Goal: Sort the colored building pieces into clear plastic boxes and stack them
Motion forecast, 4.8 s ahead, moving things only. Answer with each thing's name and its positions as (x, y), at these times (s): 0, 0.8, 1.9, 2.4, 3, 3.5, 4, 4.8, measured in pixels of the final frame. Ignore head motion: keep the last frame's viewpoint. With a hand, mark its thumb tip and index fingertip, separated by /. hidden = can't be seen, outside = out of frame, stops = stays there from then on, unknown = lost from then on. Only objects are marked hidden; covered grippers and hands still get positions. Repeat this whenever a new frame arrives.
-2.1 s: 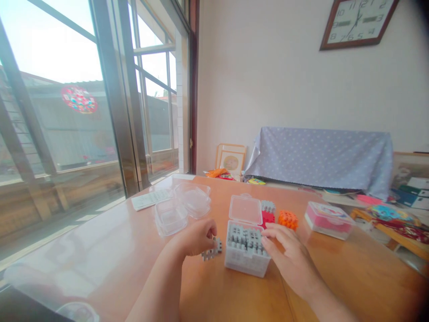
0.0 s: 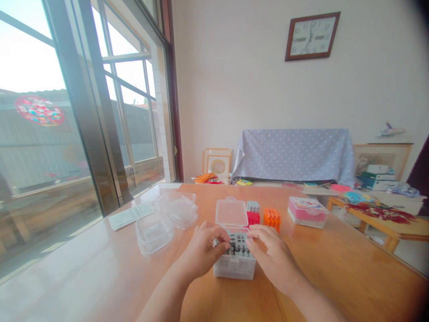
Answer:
gray waffle building piece: hidden hidden (204, 254) (203, 251) (226, 233) (230, 239) (229, 243) (229, 244)
left hand: (228, 245)/(229, 245) (228, 242)/(227, 248) (200, 264)/(204, 249) (198, 258)/(200, 247) (225, 234)/(227, 233) (224, 248)/(233, 240) (224, 252)/(235, 244) (225, 253)/(234, 244)
right hand: (251, 242)/(248, 238) (250, 243)/(247, 242) (252, 241)/(248, 253) (251, 241)/(247, 251) (254, 241)/(250, 222) (253, 240)/(249, 234) (253, 242)/(250, 239) (252, 247)/(249, 251)

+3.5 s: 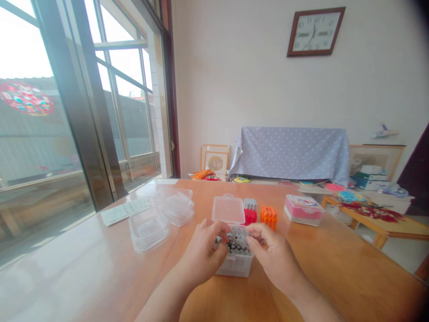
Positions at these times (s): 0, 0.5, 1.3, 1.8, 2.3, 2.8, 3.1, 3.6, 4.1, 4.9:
clear box with hinged lid: (235, 252) (235, 252) (235, 252) (235, 252) (235, 252) (232, 254) (231, 254) (227, 259) (224, 258) (223, 258)
left hand: (220, 246)/(229, 238) (220, 250)/(231, 242) (221, 251)/(230, 242) (221, 247)/(228, 241) (205, 219)/(207, 212) (198, 208)/(214, 209) (201, 210)/(215, 219) (219, 234)/(217, 228) (222, 245)/(221, 233) (221, 269)/(224, 234)
right hand: (249, 239)/(246, 232) (250, 240)/(246, 237) (248, 245)/(245, 249) (249, 241)/(244, 247) (254, 230)/(251, 230) (250, 238)/(245, 238) (258, 228)/(250, 232) (248, 239)/(240, 228) (240, 261)/(234, 237) (241, 260)/(232, 241)

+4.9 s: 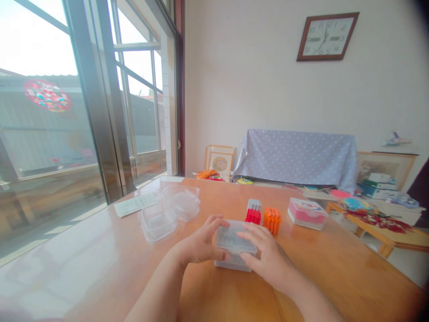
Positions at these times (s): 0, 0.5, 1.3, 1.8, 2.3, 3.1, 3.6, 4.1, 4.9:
clear box with hinged lid: (235, 245) (235, 244) (236, 244) (237, 243) (246, 240) (315, 197) (326, 193) (317, 195) (314, 196)
left hand: (228, 260)/(231, 229) (227, 257)/(231, 230) (224, 259)/(222, 215) (225, 261)/(223, 217) (235, 248)/(234, 216) (313, 205)/(293, 184) (329, 199)/(309, 185) (319, 199)/(307, 187) (295, 196)/(286, 184)
right hand: (246, 254)/(238, 236) (247, 253)/(238, 235) (253, 246)/(247, 225) (263, 228)/(257, 233) (280, 217)/(273, 223) (338, 211)/(321, 208) (335, 228)/(323, 228) unknown

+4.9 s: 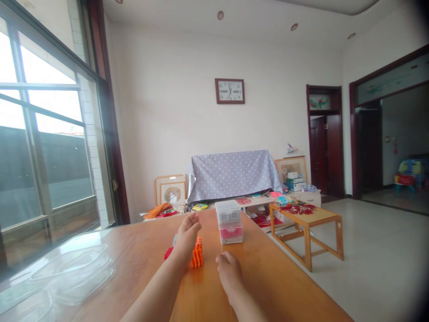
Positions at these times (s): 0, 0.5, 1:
left hand: (200, 225)/(196, 214) (140, 272)/(139, 264) (142, 279)/(141, 271)
right hand: (220, 257)/(220, 263) (218, 265)/(219, 274) (214, 272)/(216, 278)

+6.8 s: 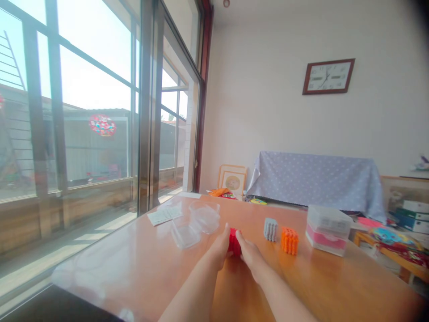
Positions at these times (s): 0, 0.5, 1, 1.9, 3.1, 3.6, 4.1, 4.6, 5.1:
shallow clear plastic container: (206, 217) (206, 217) (206, 217) (205, 218) (258, 253) (256, 253) (254, 257) stops
red waffle building piece: hidden hidden hidden hidden hidden hidden hidden (226, 230) (237, 229)

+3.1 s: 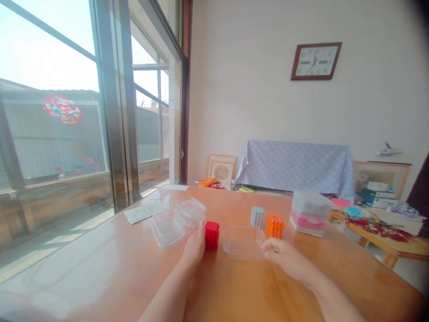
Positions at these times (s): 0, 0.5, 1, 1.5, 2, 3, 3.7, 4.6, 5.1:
red waffle building piece: hidden hidden hidden (210, 225) (222, 223) (229, 250) stops
red waffle building piece: hidden hidden hidden hidden hidden hidden (214, 226) (231, 244) (230, 246)
right hand: (267, 255)/(265, 255) (273, 254)/(264, 244) (238, 233)/(233, 226) (215, 232)/(210, 221) (226, 229)/(221, 219) (233, 232)/(232, 234) (220, 233)/(216, 219) (242, 245)/(239, 242) (235, 233)/(232, 229)

